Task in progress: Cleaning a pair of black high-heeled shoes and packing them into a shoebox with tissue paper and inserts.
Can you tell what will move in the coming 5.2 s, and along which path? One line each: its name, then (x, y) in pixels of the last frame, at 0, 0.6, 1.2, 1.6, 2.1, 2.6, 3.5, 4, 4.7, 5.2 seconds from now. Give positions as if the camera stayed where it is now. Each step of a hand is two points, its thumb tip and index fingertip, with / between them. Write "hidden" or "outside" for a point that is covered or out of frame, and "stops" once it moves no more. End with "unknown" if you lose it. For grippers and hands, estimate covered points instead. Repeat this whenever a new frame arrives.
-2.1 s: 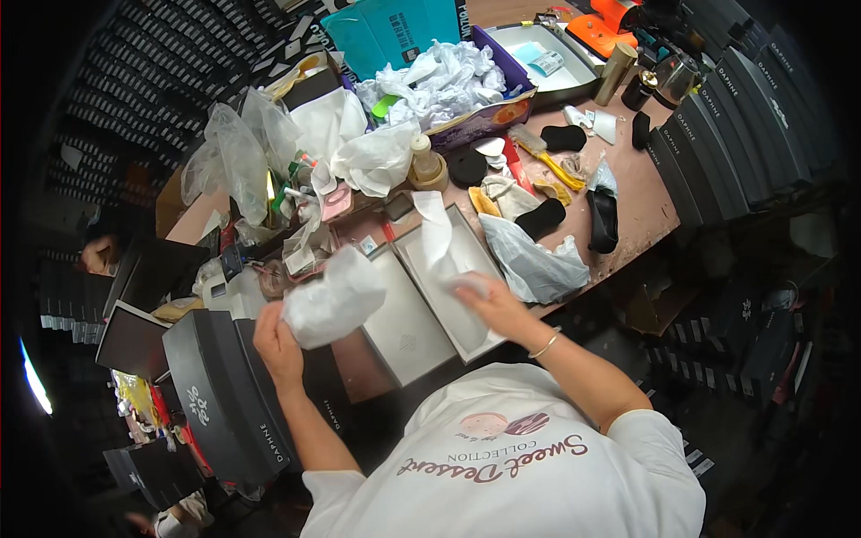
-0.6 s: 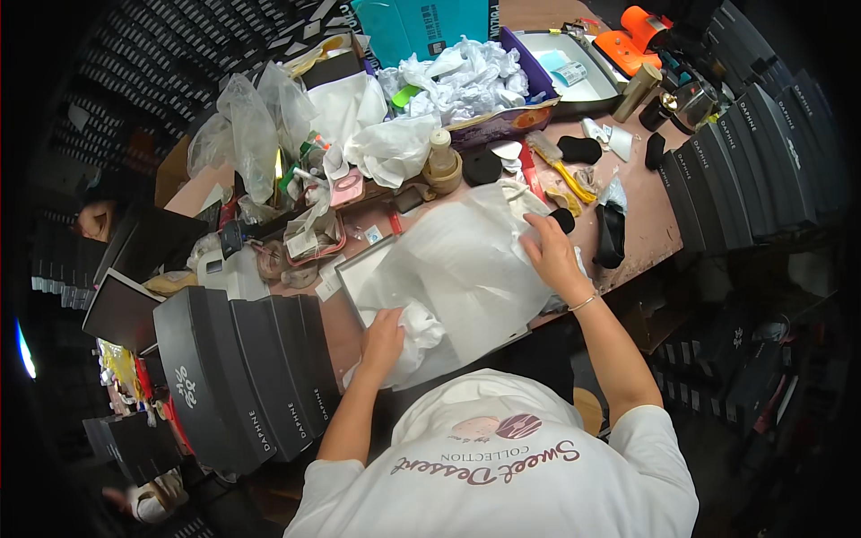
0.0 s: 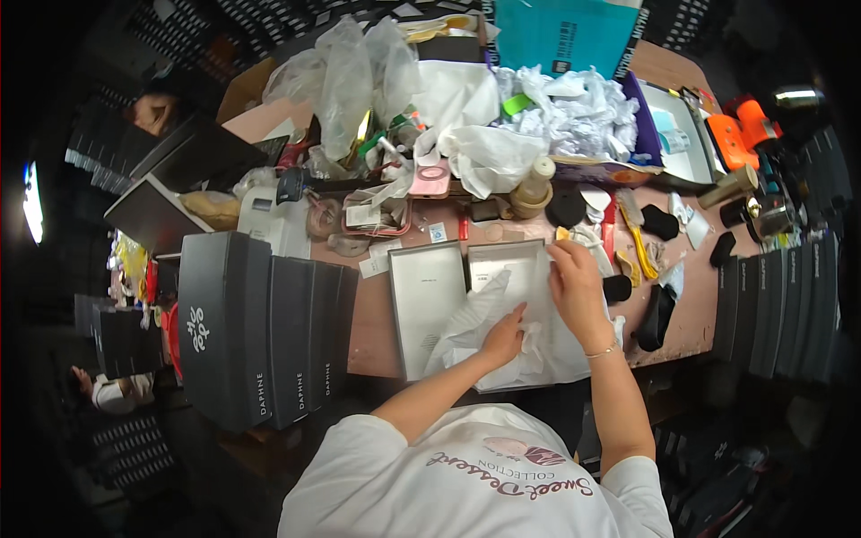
white fabric shoe bag: (484, 343) (508, 371) (476, 340) (459, 333) (508, 331) (505, 356) (493, 332) (493, 332) (493, 332) (546, 371)
translucent white wrapping sheet: (545, 323) (505, 301) stops
small desiccant packet: (437, 233) hidden hidden (508, 294) (557, 334) (517, 294) stops
left hand: (519, 330)/(522, 313) (519, 336)/(521, 335) (488, 325)/(491, 310) (448, 296)/(453, 291) (493, 340)/(484, 296) (485, 344)/(491, 316) (431, 197)/(444, 202) (434, 206)/(438, 208) (443, 209)/(444, 211) (544, 412)/(558, 389)
right hand: (556, 270)/(552, 250) (443, 234)/(442, 226) (516, 308)/(520, 300) (511, 318)/(516, 307) (527, 359)/(533, 350) (527, 277)/(523, 260) (486, 224)/(486, 223) (485, 222)/(489, 217) (492, 231)/(495, 227) (493, 223)/(495, 223)

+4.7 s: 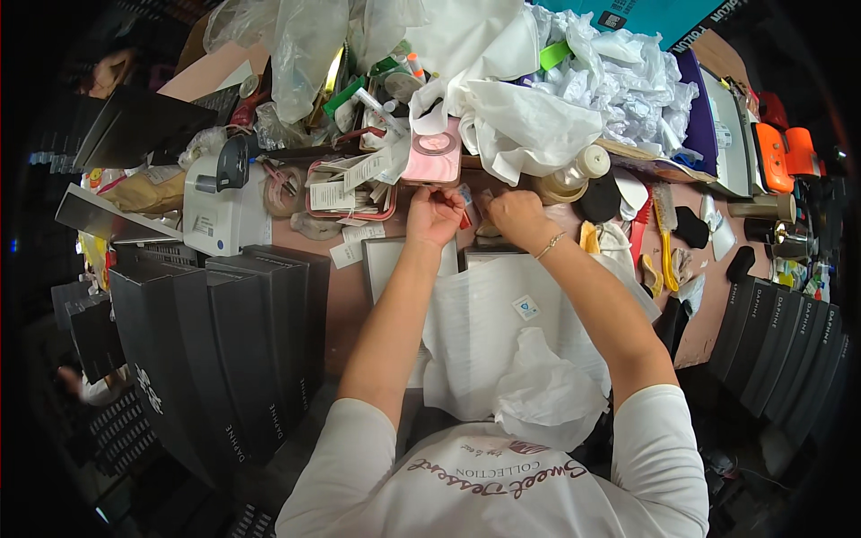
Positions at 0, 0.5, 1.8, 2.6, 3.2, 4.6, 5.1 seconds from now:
white fabric shoe bag: (545, 390) (544, 382) (489, 364) (623, 330) (598, 327) (567, 312) (575, 313)
black high-heeled shoe: (671, 323) (671, 323) (671, 323) (608, 482) (572, 416) (504, 418) (503, 430)
black polishing sponge: (641, 309) (641, 309) (641, 309) (641, 309) (641, 309) hidden (535, 392)
left hand: (435, 181)/(436, 184) (542, 440)/(559, 416) (459, 362)/(456, 350) (589, 372)/(597, 349) (546, 387)/(559, 374) (534, 335)/(526, 323) (547, 349)/(536, 329)
right hand: (494, 210)/(498, 204) (496, 200)/(499, 200) (627, 368)/(659, 349) (629, 531)/(607, 492) (618, 455)/(589, 442) (622, 304)/(627, 275) (552, 441)/(545, 423)

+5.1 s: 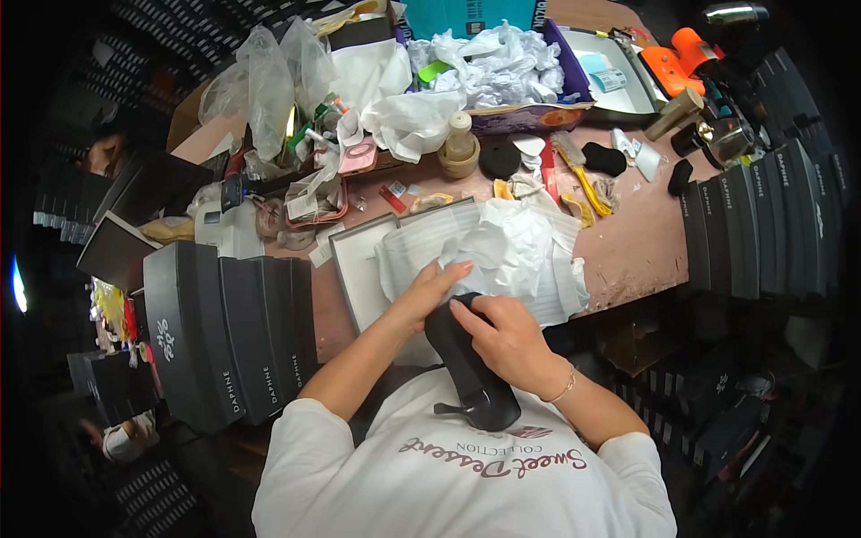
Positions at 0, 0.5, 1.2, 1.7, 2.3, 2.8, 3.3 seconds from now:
white fabric shoe bag: (504, 250) (503, 262) (505, 255) (465, 219) (528, 279) (653, 283) (639, 256)
translucent white wrapping sheet: (430, 253) (430, 253) (430, 253) (430, 253) (430, 253) (430, 253) (478, 260)
black high-heeled shoe: (468, 366) (463, 374) (479, 352) (472, 330) (528, 301) (653, 291) (645, 258)
black polishing sponge: (471, 307) (471, 340) (598, 245) (603, 218) stops
left hand: (464, 263)/(466, 265) (459, 276)/(467, 274) (460, 252)/(475, 258) (416, 228)/(425, 213) (487, 365)/(525, 357) (513, 329)/(522, 297) (462, 320)/(466, 282)
right hand: (489, 336)/(467, 309) (470, 366)/(447, 345) (603, 236)/(601, 216) (503, 383)/(483, 348) (536, 326)/(535, 301) (633, 294)/(639, 283) (537, 290)/(543, 276)

